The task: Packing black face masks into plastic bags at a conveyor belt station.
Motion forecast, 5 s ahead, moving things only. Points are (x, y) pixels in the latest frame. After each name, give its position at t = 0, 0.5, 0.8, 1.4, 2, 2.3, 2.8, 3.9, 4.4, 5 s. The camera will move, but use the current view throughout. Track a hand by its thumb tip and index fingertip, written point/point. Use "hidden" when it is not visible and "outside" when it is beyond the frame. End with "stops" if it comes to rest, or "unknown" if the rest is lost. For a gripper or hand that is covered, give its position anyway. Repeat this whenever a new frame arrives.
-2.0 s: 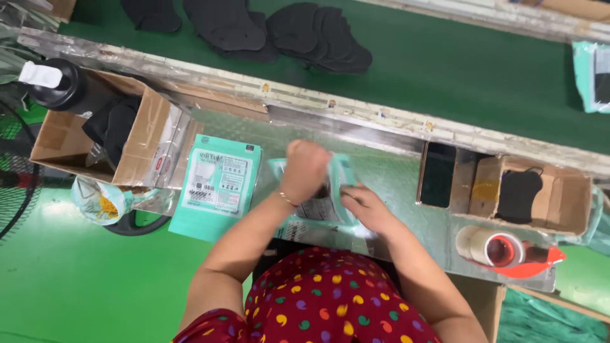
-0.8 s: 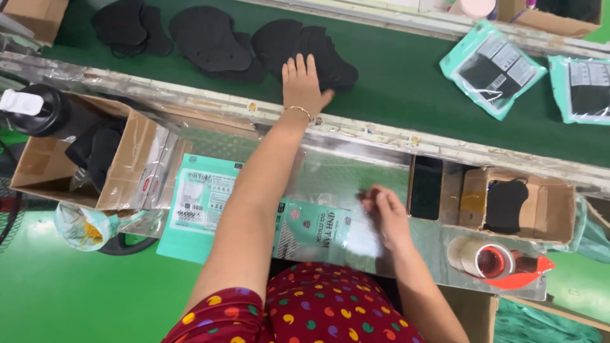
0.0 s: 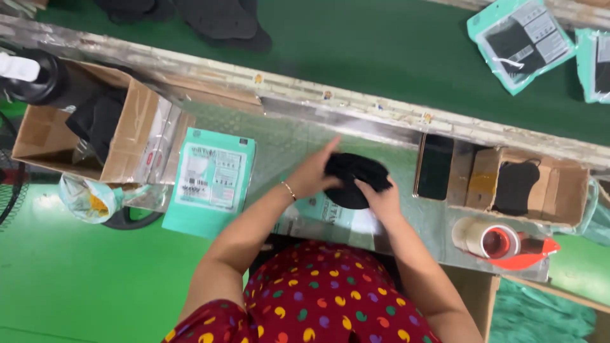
teal plastic mask bag: (212, 181) (212, 181) (212, 181) (209, 189) (237, 168) (299, 167) (305, 199) (322, 200) (530, 68) (530, 68)
stack of black face masks: (356, 179) (346, 178) (342, 194) (363, 178) (351, 180) (367, 165) (339, 186) (318, 200) hidden hidden
stack of black face masks: (221, 19) (221, 19) (221, 19) (221, 19) (221, 19) (221, 19) (221, 19) (221, 19) (319, 35) (347, 175)
left hand: (341, 203)/(341, 147) (333, 196)/(337, 145) (332, 195)/(340, 169) (231, 154)/(222, 149) (270, 159)/(272, 155) (310, 191)/(323, 187) (320, 173)/(318, 172) (334, 176)/(329, 170) (319, 65)/(302, 25) (338, 201)/(336, 147)
right hand: (350, 197)/(356, 178) (348, 192)/(358, 167) (335, 202)/(354, 163) (358, 193)/(352, 182) (351, 199)/(355, 185) (351, 179)/(355, 169) (338, 208)/(334, 191) (350, 191)/(353, 188) (383, 189)/(376, 181) (343, 194)/(367, 151)

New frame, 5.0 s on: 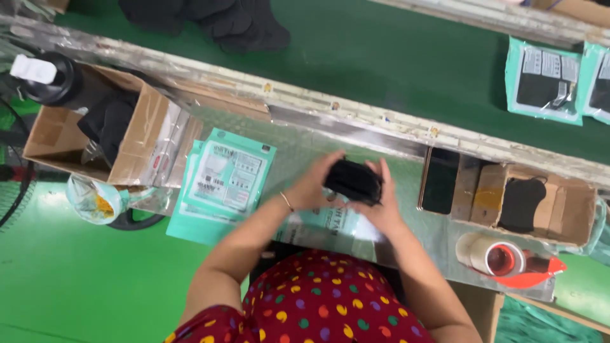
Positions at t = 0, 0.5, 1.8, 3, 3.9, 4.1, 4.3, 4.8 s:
teal plastic mask bag: (231, 174) (231, 174) (315, 202) (324, 210) (563, 88) stops
stack of black face masks: (354, 181) (357, 201) (351, 178) (323, 210) hidden hidden hidden hidden
stack of black face masks: (238, 21) (238, 21) (238, 21) (238, 21) (238, 21) (237, 18) (255, 25) (337, 181)
left hand: (344, 207)/(344, 153) (294, 177)/(300, 167) (317, 163)/(312, 165) (337, 189)/(333, 184) (273, 67)/(235, 15) (262, 56)/(229, 9) (258, 53)/(261, 45) (327, 196)/(330, 162)
right hand: (349, 200)/(375, 158) (360, 197)/(354, 180) (359, 194)/(354, 184) (345, 202)/(349, 173) (382, 183)/(380, 178) (369, 194)/(369, 188) (372, 188)/(378, 173) (342, 207)/(367, 160)

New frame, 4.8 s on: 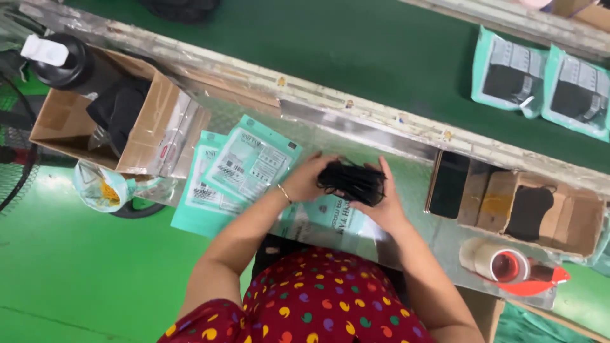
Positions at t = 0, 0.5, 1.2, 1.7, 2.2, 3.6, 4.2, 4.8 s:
teal plastic mask bag: (253, 162) (253, 162) (303, 158) (337, 164) (324, 210) (335, 209) (559, 98) (559, 98)
stack of black face masks: (352, 182) (350, 200) (367, 189) (393, 179) (366, 199) (333, 211) hidden hidden
stack of black face masks: (179, 8) (179, 8) (179, 8) (179, 8) (179, 8) (179, 8) (270, 10) (361, 59)
left hand: (335, 197)/(341, 163) (318, 183)/(326, 167) (320, 177)/(325, 173) (327, 198)/(336, 196) (339, 176)/(335, 175) (345, 189)/(344, 183) (299, 58)/(293, 10) (303, 84)/(338, 57)
right hand: (349, 208)/(378, 163) (355, 200)/(363, 176) (353, 204)/(356, 189) (370, 190)/(371, 183) (353, 206)/(354, 188) (357, 196)/(358, 193) (393, 193)/(388, 188) (387, 189)/(400, 170)

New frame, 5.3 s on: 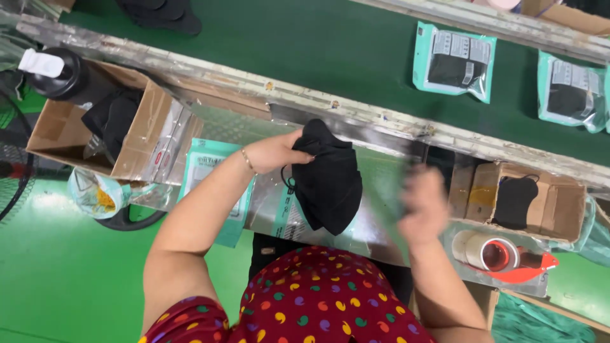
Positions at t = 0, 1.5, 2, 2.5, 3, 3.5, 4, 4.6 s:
teal plastic mask bag: (212, 181) (212, 181) (212, 181) (211, 188) (219, 178) (290, 171) (306, 193) (324, 206)
stack of black face masks: (327, 179) (352, 168) (344, 190) (342, 179) (347, 179) (357, 182) (342, 181) (321, 209)
left hand: (309, 160)/(324, 137) (331, 193)/(333, 145) (317, 174)/(325, 159) (232, 158)/(223, 151) (233, 148)/(223, 145) (310, 200)/(319, 197) (314, 160)/(313, 159) (335, 192)/(333, 187)
right hand: (398, 197)/(397, 191) (348, 193)/(362, 167) (349, 193)/(356, 170) (346, 194)/(349, 184) (352, 188)/(354, 174) (344, 186)/(348, 167) (342, 198)/(339, 192) (341, 192)/(340, 184)

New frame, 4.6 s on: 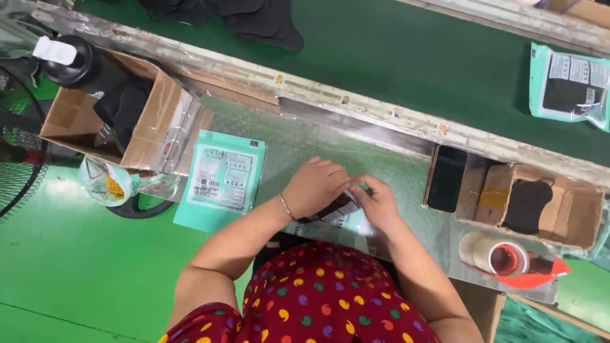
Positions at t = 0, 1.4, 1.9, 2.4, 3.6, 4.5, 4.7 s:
teal plastic mask bag: (334, 202) (581, 88) stops
teal plastic mask bag: (222, 179) (222, 179) (222, 179) (214, 175) (308, 191) (327, 205) (328, 205)
stack of black face masks: (257, 21) (350, 110) (361, 175) (358, 189) (361, 180) (326, 207) (327, 206)
left hand: (345, 188)/(343, 183) (321, 131)/(340, 116) (343, 217)/(347, 157) (256, 145)/(257, 139) (324, 162)/(320, 161) (340, 188)/(338, 183) (335, 185)/(333, 179)
right hand: (350, 188)/(349, 180) (359, 168)/(406, 143) (346, 200)/(342, 182) (360, 203)/(354, 182) (356, 191)/(355, 179) (352, 191)/(354, 189) (353, 194)/(359, 193)

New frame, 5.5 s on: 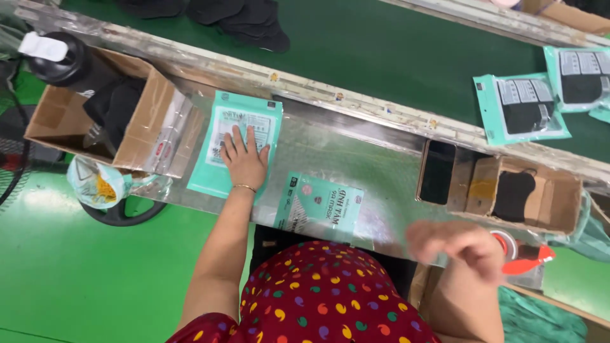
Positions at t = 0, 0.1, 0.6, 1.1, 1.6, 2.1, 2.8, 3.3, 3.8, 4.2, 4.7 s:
left hand: (267, 149)/(250, 128) (269, 148)/(251, 127) (358, 200)/(369, 171) (370, 209)/(373, 172) (357, 190)/(361, 164) (353, 246)/(350, 244) (347, 253)/(352, 236) (344, 250)/(343, 242) (351, 266)/(359, 229) (359, 257)/(346, 240) (344, 256)/(339, 243)
right hand: (504, 280)/(448, 252) (403, 209)/(390, 188) (348, 217)/(347, 198) (354, 213)/(352, 191) (347, 222)/(342, 202) (377, 301)/(348, 282) (390, 310)/(351, 279) (379, 284)/(344, 244) (382, 284)/(353, 247) (366, 284)/(346, 256) (360, 296)/(336, 266)

